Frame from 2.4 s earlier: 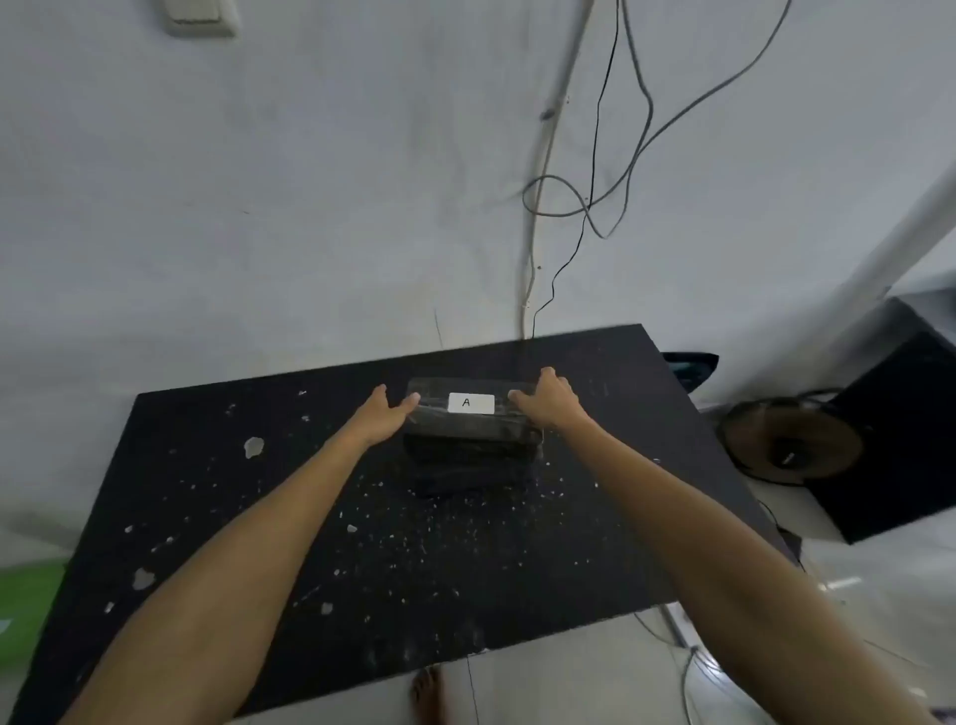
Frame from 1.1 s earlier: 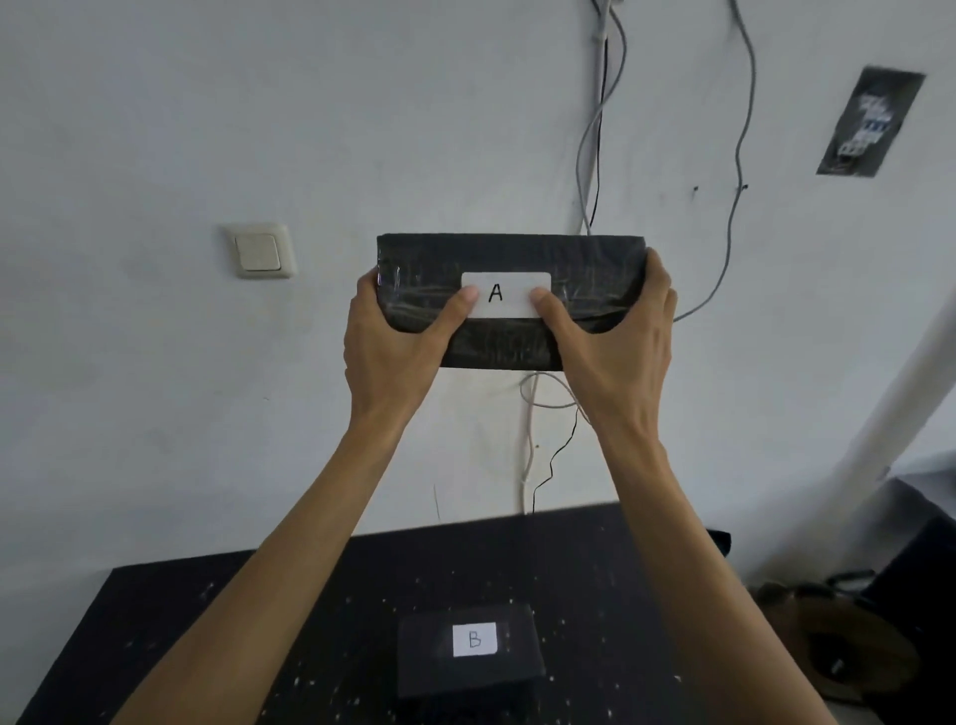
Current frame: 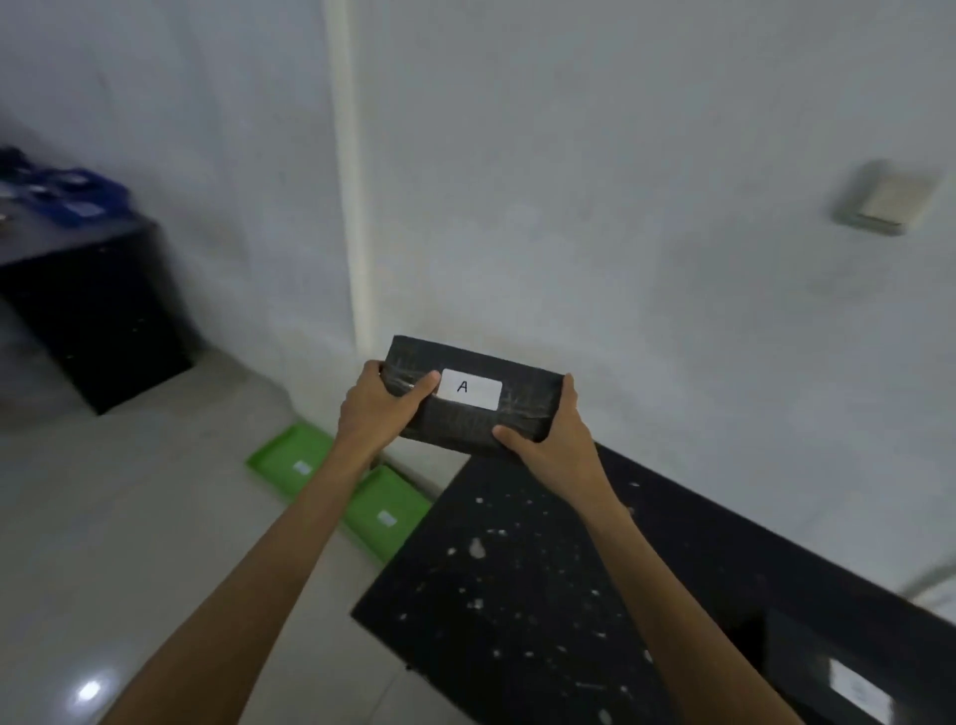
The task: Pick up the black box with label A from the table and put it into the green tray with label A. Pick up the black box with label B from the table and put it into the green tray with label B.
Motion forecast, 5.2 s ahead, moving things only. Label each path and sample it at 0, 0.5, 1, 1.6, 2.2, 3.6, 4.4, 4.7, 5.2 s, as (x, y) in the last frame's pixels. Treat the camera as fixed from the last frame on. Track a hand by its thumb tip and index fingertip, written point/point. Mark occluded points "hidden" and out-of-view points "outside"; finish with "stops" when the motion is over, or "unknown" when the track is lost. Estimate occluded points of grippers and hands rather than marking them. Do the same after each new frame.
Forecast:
black box with label A: (472, 396) (336, 368) (354, 358) (365, 435) (385, 480) (386, 475) (386, 475) (386, 475) hidden
left hand: (436, 369)/(402, 371) (304, 368)/(288, 354) (339, 361)/(330, 350) (352, 440)/(349, 434) (369, 489)/(374, 473) (349, 505)/(356, 496) (435, 412)/(444, 422) (548, 511)/(549, 542) (803, 620)/(772, 623)
right hand: (493, 426)/(568, 368) (357, 380)/(421, 355) (365, 383)/(412, 386) (371, 457)/(400, 460) (392, 498)/(412, 493) (376, 523)/(387, 523) (448, 476)/(462, 484) (618, 651)/(630, 654) outside

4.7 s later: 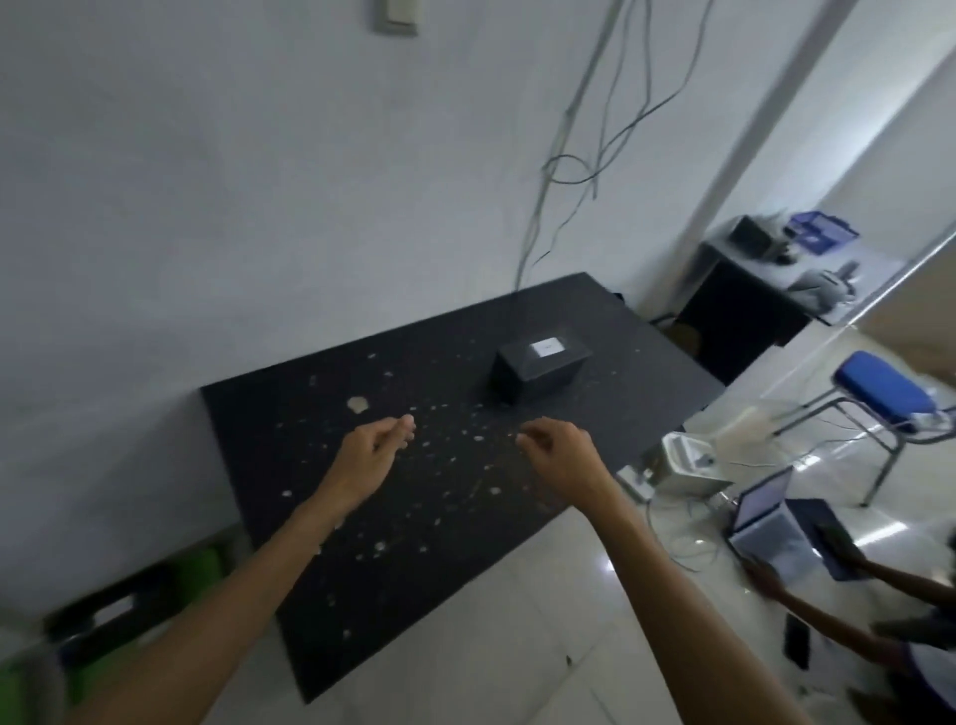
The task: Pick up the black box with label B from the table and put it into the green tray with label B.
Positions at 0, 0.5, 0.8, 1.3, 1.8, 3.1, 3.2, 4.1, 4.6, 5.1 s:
black box with label B: (541, 363) (541, 363) (541, 363) (538, 363) (627, 123) (576, 149) (533, 191) (5, 687) outside outside
left hand: (408, 417)/(417, 437) (531, 334)/(516, 352) (527, 331)/(494, 335) (533, 338)/(500, 358) (638, 100)/(574, 95) (587, 115)/(538, 105) (541, 160)/(488, 154) outside outside outside
right hand: (520, 437)/(519, 433) (633, 361)/(620, 356) (610, 336)/(606, 337) (574, 337)/(578, 340) (681, 100)/(677, 117) (624, 146)/(612, 128) (586, 185)/(568, 162) (176, 656)/(62, 496) outside outside

